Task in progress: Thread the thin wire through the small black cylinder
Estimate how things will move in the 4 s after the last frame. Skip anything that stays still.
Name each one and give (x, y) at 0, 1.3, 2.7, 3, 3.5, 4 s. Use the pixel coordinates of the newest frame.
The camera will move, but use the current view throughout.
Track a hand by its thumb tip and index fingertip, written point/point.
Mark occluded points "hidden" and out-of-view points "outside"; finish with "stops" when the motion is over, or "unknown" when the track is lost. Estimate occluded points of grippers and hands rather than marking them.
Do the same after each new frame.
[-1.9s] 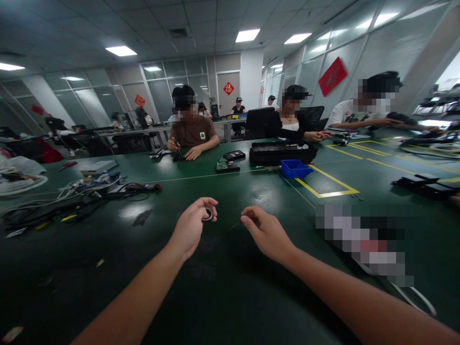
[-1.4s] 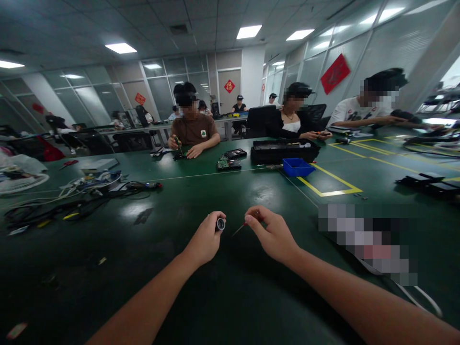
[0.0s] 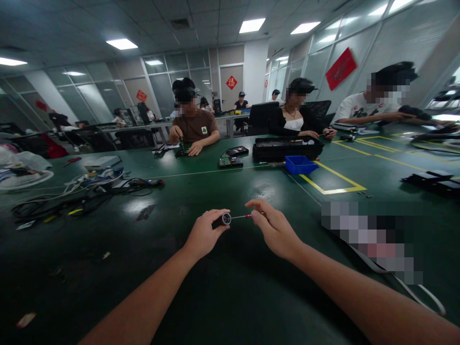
right hand: (253, 211)/(245, 208) (254, 204)/(250, 206) (261, 197)/(255, 202) (262, 196)/(257, 201) (255, 206)/(251, 207) (255, 206)/(250, 206)

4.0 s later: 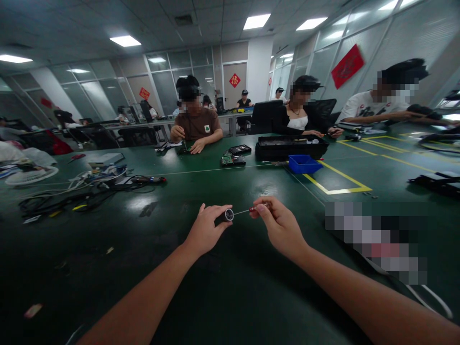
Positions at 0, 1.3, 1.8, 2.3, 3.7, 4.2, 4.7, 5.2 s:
right hand: (257, 205)/(253, 205) (255, 210)/(254, 204) (264, 193)/(261, 202) (259, 199)/(256, 203) (256, 203)/(253, 205) (256, 208)/(251, 212) (256, 206)/(253, 204) (262, 195)/(259, 202)

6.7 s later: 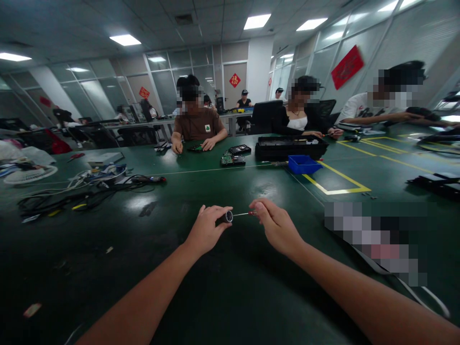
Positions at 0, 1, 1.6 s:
thin red-handled screwdriver: (246, 214) (252, 202) (252, 203)
black cylindrical connector with silver rim: (226, 218) (219, 212) (237, 231)
left hand: (228, 222)/(233, 208) (225, 217)/(226, 206) (243, 237)/(242, 230)
right hand: (257, 205)/(249, 208) (267, 193)/(261, 196) (267, 193)/(262, 197)

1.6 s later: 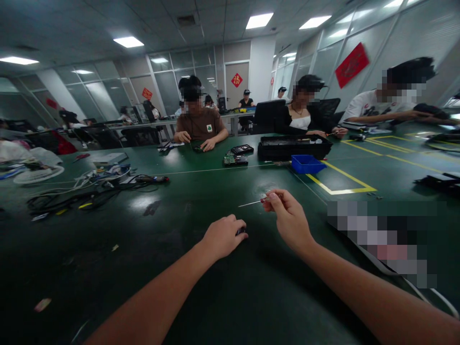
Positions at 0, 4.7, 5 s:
right hand: (270, 193)/(265, 196) (262, 198)/(257, 202) (261, 198)/(256, 203)

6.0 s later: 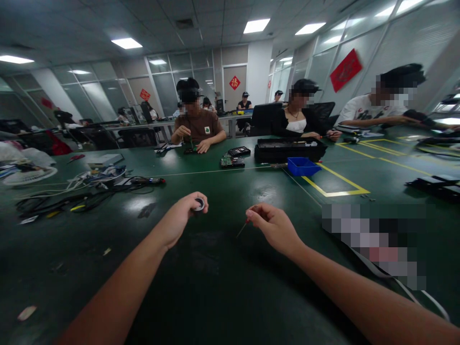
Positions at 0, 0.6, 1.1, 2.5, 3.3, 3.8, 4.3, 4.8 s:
thin red-handled screwdriver: (244, 226) (239, 213) (240, 216) (244, 213) (240, 214) (246, 212) stops
black cylindrical connector with silver rim: (198, 205) (220, 221) (221, 221) (222, 221) (220, 218) (221, 220) (222, 223) (212, 210)
left hand: (201, 206)/(206, 207) (224, 225)/(227, 214) (226, 227)/(229, 216) (227, 226)/(230, 213) (225, 225)/(228, 211) (226, 226)/(228, 212) (227, 228)/(229, 215) (219, 213)/(218, 204)
right hand: (247, 212)/(246, 217) (250, 210)/(246, 207) (249, 212)/(249, 215) (256, 200)/(252, 205) (253, 204)/(249, 208) (258, 202)/(254, 206) stops

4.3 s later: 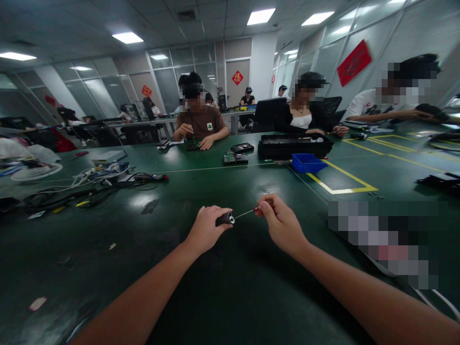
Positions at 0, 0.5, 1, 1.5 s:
black cylindrical connector with silver rim: (226, 219) (215, 206) (234, 222) (233, 222)
left hand: (230, 224)/(233, 211) (223, 209)/(222, 200) (235, 225)/(237, 219) (237, 225)/(235, 225)

